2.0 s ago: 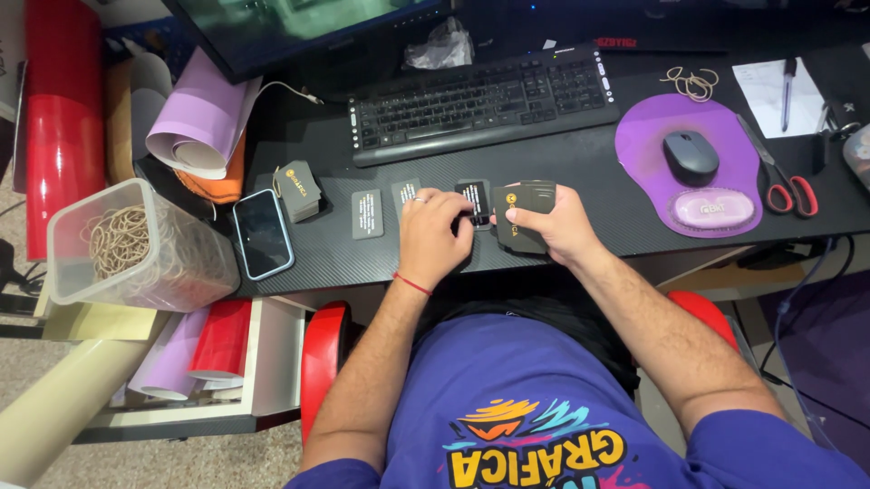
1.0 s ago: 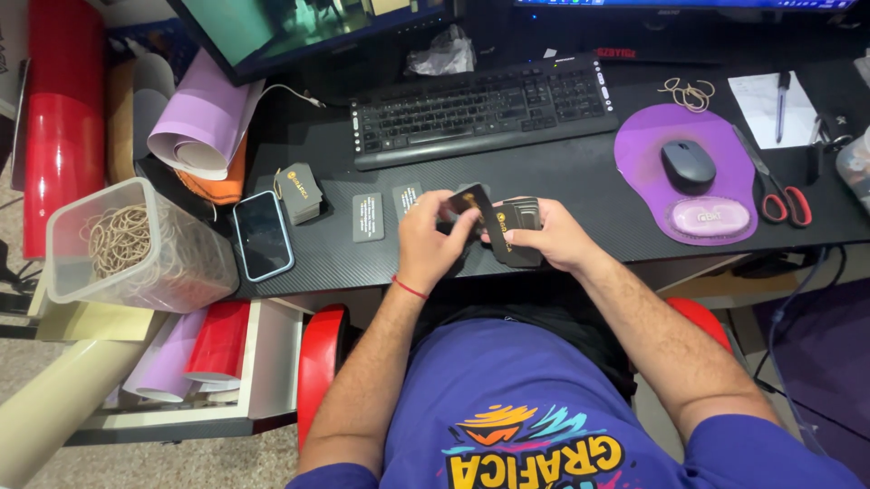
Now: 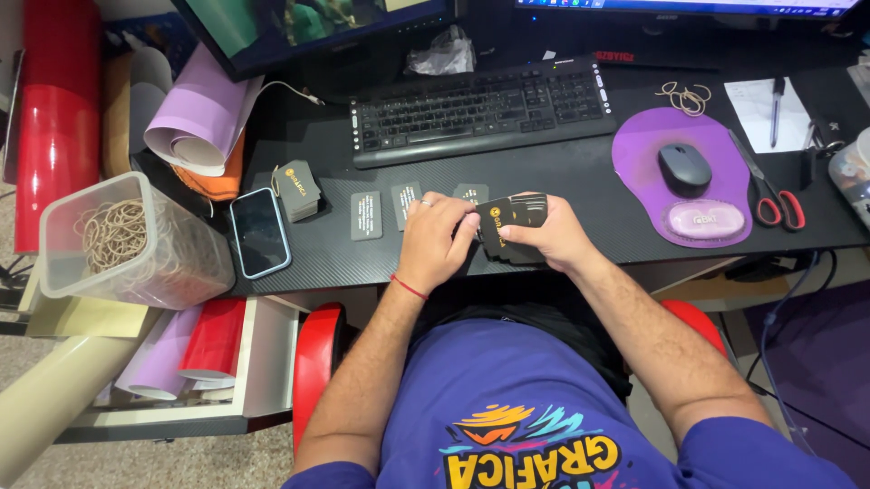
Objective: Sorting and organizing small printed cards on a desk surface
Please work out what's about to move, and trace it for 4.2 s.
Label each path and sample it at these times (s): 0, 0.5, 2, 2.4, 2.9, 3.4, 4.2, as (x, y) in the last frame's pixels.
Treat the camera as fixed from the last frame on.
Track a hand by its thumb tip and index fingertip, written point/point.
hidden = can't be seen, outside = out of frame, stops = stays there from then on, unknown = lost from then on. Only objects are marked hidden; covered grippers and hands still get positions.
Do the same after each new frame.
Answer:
black printed card: hidden hidden (492, 226) (480, 226) (471, 210) hidden hidden
left hand: (473, 216)/(476, 215) (487, 224)/(474, 206) (487, 224)/(480, 208) (482, 220)/(470, 212) (462, 208)/(472, 203) (480, 234)/(478, 218) (494, 228)/(494, 210)
right hand: (497, 235)/(504, 206) (502, 237)/(498, 207) (494, 234)/(500, 199) (500, 227)/(497, 200) (513, 213)/(509, 188) (505, 215)/(507, 191) (520, 222)/(519, 190)

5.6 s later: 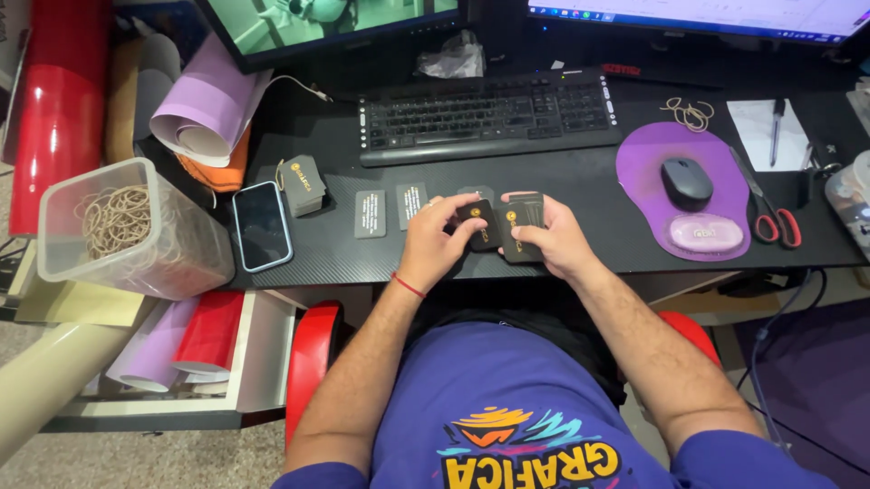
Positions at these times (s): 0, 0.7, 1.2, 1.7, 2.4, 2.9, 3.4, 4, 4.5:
stack of black cards with gold logo: (522, 227) (534, 214) (525, 228) (545, 215) (550, 213) (544, 215) (541, 216) (539, 218) (532, 218)
small pile of black cards with white text: (474, 193) (474, 193) (474, 193) (474, 193) (482, 212) (492, 249) (491, 247) hidden hidden
black printed card: (478, 224) (478, 204) hidden hidden hidden hidden hidden hidden hidden
black printed card: hidden hidden (495, 230) (476, 205) hidden hidden hidden hidden hidden
left hand: (485, 223)/(478, 197) (486, 230)/(487, 221) (495, 230)/(483, 215) (469, 207)/(468, 210) (529, 257)/(504, 204) (502, 274)/(505, 253) (510, 265)/(495, 251) (513, 246)/(497, 215) (497, 209)/(467, 157)
right hand: (507, 235)/(504, 198) (514, 214)/(528, 181) (496, 241)/(506, 204) (531, 202)/(533, 184) (540, 198)/(536, 178) (527, 204)/(519, 190) (524, 208)/(518, 194) (521, 209)/(515, 195) (516, 222)/(508, 195)

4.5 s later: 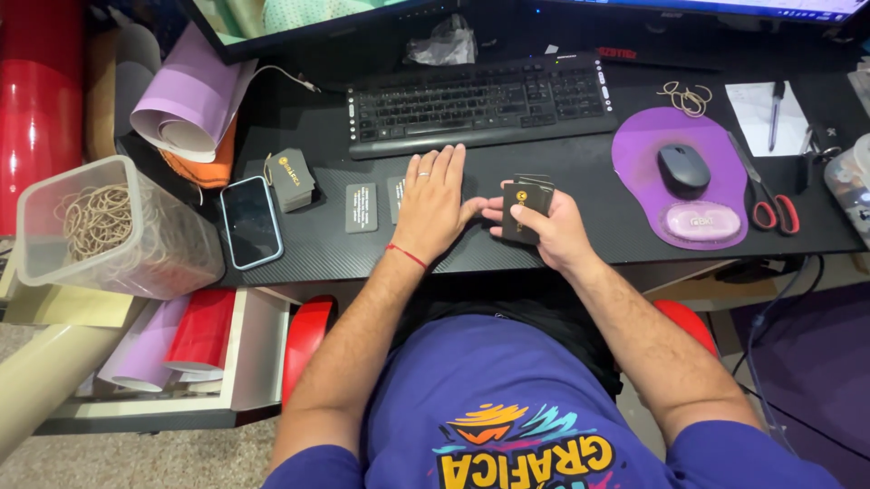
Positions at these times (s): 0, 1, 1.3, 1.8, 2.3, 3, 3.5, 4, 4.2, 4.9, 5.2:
stack of black cards with gold logo: (526, 209) (554, 184) (551, 191) (550, 203) (552, 205) (557, 192) (554, 207) (573, 183) (571, 184) (562, 189) (561, 189)
black printed card: hidden hidden hidden hidden hidden hidden (519, 211) (502, 203) stops
left hand: (490, 200)/(459, 148) (500, 219)/(508, 221) (513, 253)/(500, 241) (516, 228)/(507, 207) (518, 207)/(519, 188) (507, 240)/(502, 237) (528, 217)/(505, 180) (499, 208)/(510, 208) (506, 231)/(508, 225) (515, 240)/(507, 231) (514, 240)/(507, 231)
right hand: (509, 214)/(501, 186) (535, 186)/(541, 176) (534, 194)/(543, 181) (528, 213)/(539, 201) (527, 209)/(535, 203) (539, 199)/(545, 184) (525, 224)/(535, 205) (561, 189)/(559, 176) (560, 190)/(557, 177) (549, 196)/(545, 183) (548, 197)/(544, 184)

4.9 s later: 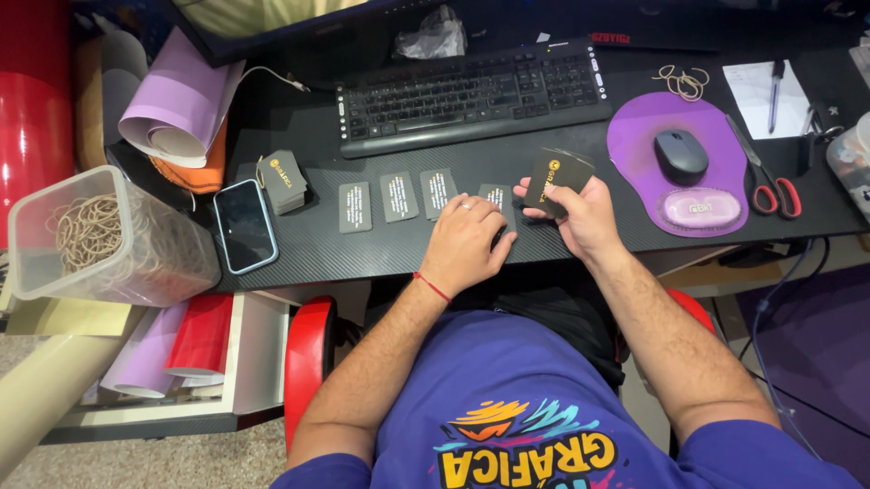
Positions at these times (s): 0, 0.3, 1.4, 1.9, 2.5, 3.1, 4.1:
stack of black cards with gold logo: (557, 181) (556, 181) (546, 201) (559, 179) (551, 197) (559, 180) (543, 204)
black printed card: hidden hidden hidden hidden (519, 200) (497, 203) hidden
left hand: (511, 235)/(502, 225) (510, 235)/(502, 226) (522, 207)/(520, 178) (498, 220)/(509, 213) (513, 223)/(499, 203) (483, 207)/(493, 205) (508, 223)/(496, 207)
right hand: (544, 189)/(539, 175) (542, 190)/(539, 177) (517, 221)/(523, 205) (545, 186)/(540, 174) (522, 215)/(529, 197) (548, 184)/(543, 169) (515, 228)/(521, 208)

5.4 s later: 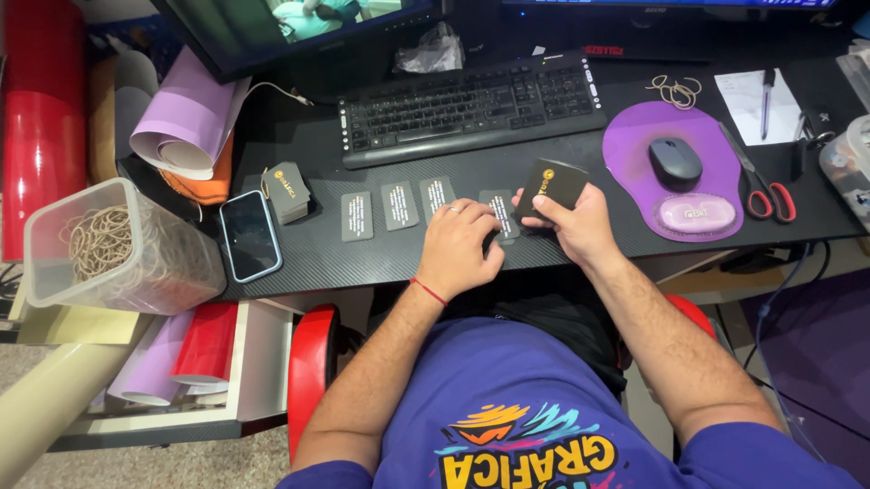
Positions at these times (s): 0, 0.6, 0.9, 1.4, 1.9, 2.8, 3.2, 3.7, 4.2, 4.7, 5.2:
stack of black cards with gold logo: (552, 192) (541, 210) (536, 205) (555, 187) (539, 213) (548, 196) (567, 184) (543, 202) (531, 222) (561, 187) (559, 185)
left hand: (494, 243)/(497, 230) (508, 233)/(497, 200) (492, 219)/(492, 193) (513, 246)/(505, 232) (509, 234)/(498, 214) (488, 218)/(484, 222) (482, 219)/(494, 221) (506, 234)/(502, 218) (504, 228)/(492, 215) (490, 219)/(482, 223) (507, 243)/(498, 238)
right hand: (533, 200)/(538, 182) (513, 235)/(519, 213) (518, 216)/(519, 203) (537, 194)/(540, 179) (512, 236)/(516, 219) (535, 206)/(524, 183) (551, 188)/(550, 163) (522, 211)/(528, 198) (509, 245)/(512, 232) (551, 192)/(543, 169) (545, 189)/(545, 175)

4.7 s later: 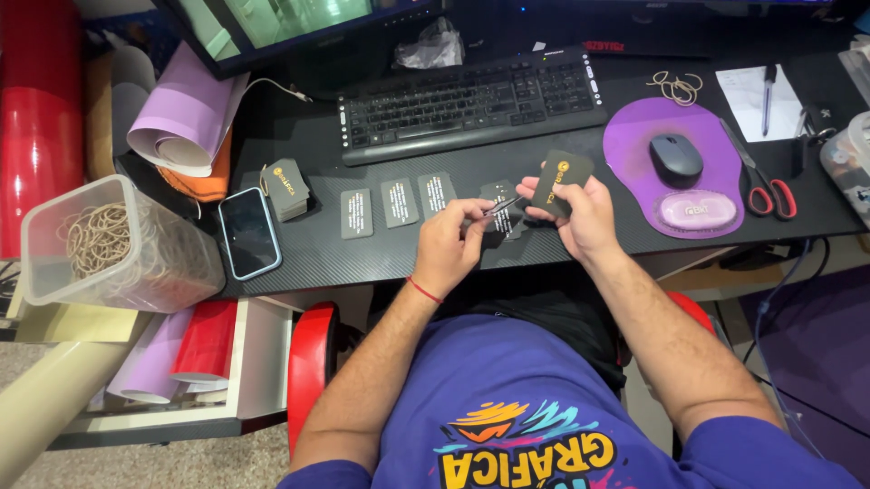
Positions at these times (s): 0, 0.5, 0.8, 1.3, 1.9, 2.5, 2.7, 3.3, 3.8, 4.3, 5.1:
stack of black cards with gold logo: (561, 183) (560, 181) (539, 200) (536, 207) (558, 183) (553, 185) (543, 199) (535, 211) (533, 211) (535, 208) (549, 190)
black printed card: hidden hidden hidden (510, 211) (490, 205) (503, 210) (500, 205) hidden hidden hidden hidden
left hand: (490, 216)/(482, 220) (507, 240)/(498, 234) (512, 232)/(504, 218) (506, 227)/(496, 195) (480, 209)/(480, 207) (494, 240)/(499, 228) (505, 236)/(501, 218) (504, 226)/(492, 210) (500, 224)/(491, 213) (500, 221)/(491, 212) (487, 242)/(498, 227)
right hand: (552, 188)/(543, 165) (545, 186)/(545, 171) (523, 208)/(526, 194) (513, 227)/(516, 212) (544, 189)/(537, 166) (538, 191)/(537, 170) (523, 206)/(529, 193) (509, 230)/(513, 217) (511, 226)/(511, 214) (516, 222)/(515, 207) (532, 197)/(530, 181)

